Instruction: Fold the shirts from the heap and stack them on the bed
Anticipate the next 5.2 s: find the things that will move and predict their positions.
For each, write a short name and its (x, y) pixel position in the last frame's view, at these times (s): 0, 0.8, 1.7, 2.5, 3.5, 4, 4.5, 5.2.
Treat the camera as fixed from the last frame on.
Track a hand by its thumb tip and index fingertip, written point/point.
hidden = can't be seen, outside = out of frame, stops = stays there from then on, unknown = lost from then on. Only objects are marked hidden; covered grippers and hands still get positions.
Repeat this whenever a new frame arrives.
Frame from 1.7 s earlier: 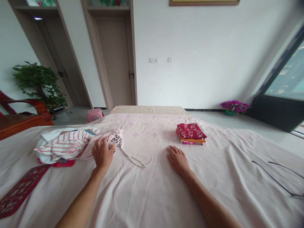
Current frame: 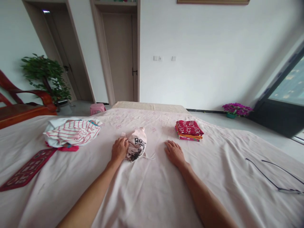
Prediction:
pink T-shirt with black butterfly print: (135, 144) (135, 144) (137, 147) (147, 155) (153, 147) (153, 147) (151, 146) (150, 145)
left hand: (127, 141)/(128, 140) (127, 141)/(128, 139) (126, 139)/(127, 138) (145, 152)/(149, 146) (110, 138)/(110, 134) (125, 142)/(125, 139) (121, 138)/(121, 136) (119, 133)/(118, 130)
right hand: (167, 148)/(166, 143) (167, 149)/(165, 143) (167, 149)/(165, 144) (160, 152)/(159, 144) (190, 142)/(187, 145) (182, 140)/(181, 143) (183, 140)/(182, 143) (186, 139)/(186, 141)

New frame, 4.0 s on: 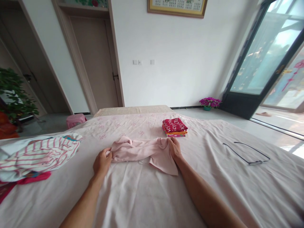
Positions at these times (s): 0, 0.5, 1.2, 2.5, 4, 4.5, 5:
pink T-shirt with black butterfly print: (143, 151) (141, 151) (139, 150) (122, 139) (129, 156) (131, 152) (132, 152)
left hand: (110, 152)/(111, 149) (105, 149)/(106, 147) (102, 144)/(101, 141) (101, 162)/(107, 153) (109, 130)/(108, 130) (116, 136)/(116, 133) (119, 143)/(116, 138)
right hand: (169, 138)/(168, 141) (170, 138)/(170, 142) (172, 136)/(172, 138) (150, 139)/(154, 134) (150, 129)/(150, 129) (147, 140)/(147, 134) (145, 144)/(146, 136)

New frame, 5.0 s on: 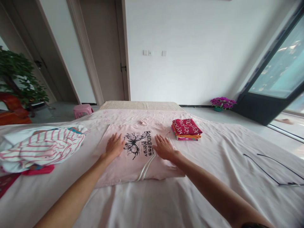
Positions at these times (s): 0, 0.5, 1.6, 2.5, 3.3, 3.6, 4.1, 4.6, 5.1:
left hand: (124, 141)/(122, 136) (115, 154)/(114, 144) (106, 155)/(106, 148) (106, 156)/(107, 149) (142, 175)/(137, 178) (134, 162)/(134, 167) (106, 149)/(105, 143) (129, 163)/(131, 152) (123, 159)/(123, 149)
right hand: (153, 146)/(155, 137) (161, 153)/(161, 143) (163, 168)/(154, 163) (172, 187)/(169, 185) (165, 156)/(162, 152) (166, 155)/(162, 152) stops

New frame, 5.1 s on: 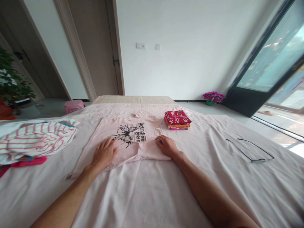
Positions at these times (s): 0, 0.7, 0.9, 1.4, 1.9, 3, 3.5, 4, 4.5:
pink T-shirt with black butterfly print: (127, 141) (127, 142) (127, 142) (127, 142) (127, 142) (129, 130) (131, 131) (131, 139) (131, 139)
left hand: (117, 148)/(117, 139) (115, 148)/(113, 139) (113, 147)/(110, 138) (109, 146)/(105, 138) (105, 145)/(102, 138) (92, 130)/(92, 128) (97, 137)/(94, 132) (88, 151)/(91, 146) (120, 147)/(120, 138)
right hand: (158, 141)/(156, 141) (158, 141)/(156, 141) (158, 141)/(156, 141) (158, 141)/(156, 141) (157, 141)/(157, 142) (159, 111)/(158, 110) (162, 137)/(165, 131) (173, 145)/(171, 143) (147, 143)/(147, 135)

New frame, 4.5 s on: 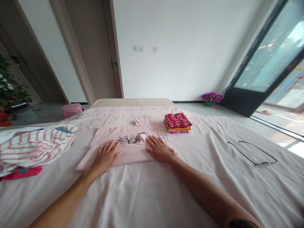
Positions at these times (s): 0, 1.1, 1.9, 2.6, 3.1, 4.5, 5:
left hand: (120, 153)/(119, 143) (144, 138)/(141, 135) (149, 142)/(152, 139) (151, 148)/(151, 140) (151, 148)/(151, 141) (149, 150)/(147, 141) (148, 149)/(145, 140)
right hand: (147, 149)/(147, 140) (170, 151)/(167, 142) (174, 156)/(167, 140) (182, 158)/(173, 151) (159, 144)/(153, 142) (154, 128)/(153, 130) (147, 138)/(146, 131)

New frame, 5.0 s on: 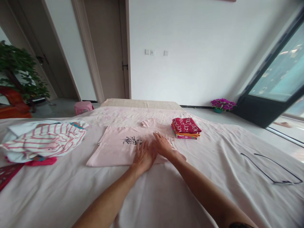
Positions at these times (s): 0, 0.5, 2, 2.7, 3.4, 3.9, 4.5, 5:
left hand: (155, 152)/(152, 143) (129, 145)/(127, 137) (110, 144)/(107, 138) (109, 143)/(106, 136) (103, 137)/(105, 131) (109, 128)/(108, 129) (100, 147)/(104, 145) (96, 150)/(100, 148)
right hand: (154, 141)/(154, 134) (155, 144)/(155, 137) (154, 122)/(153, 123) (164, 137)/(164, 133) (162, 137)/(165, 130) (164, 132)/(162, 128) (172, 143)/(170, 139) (178, 148)/(173, 144)

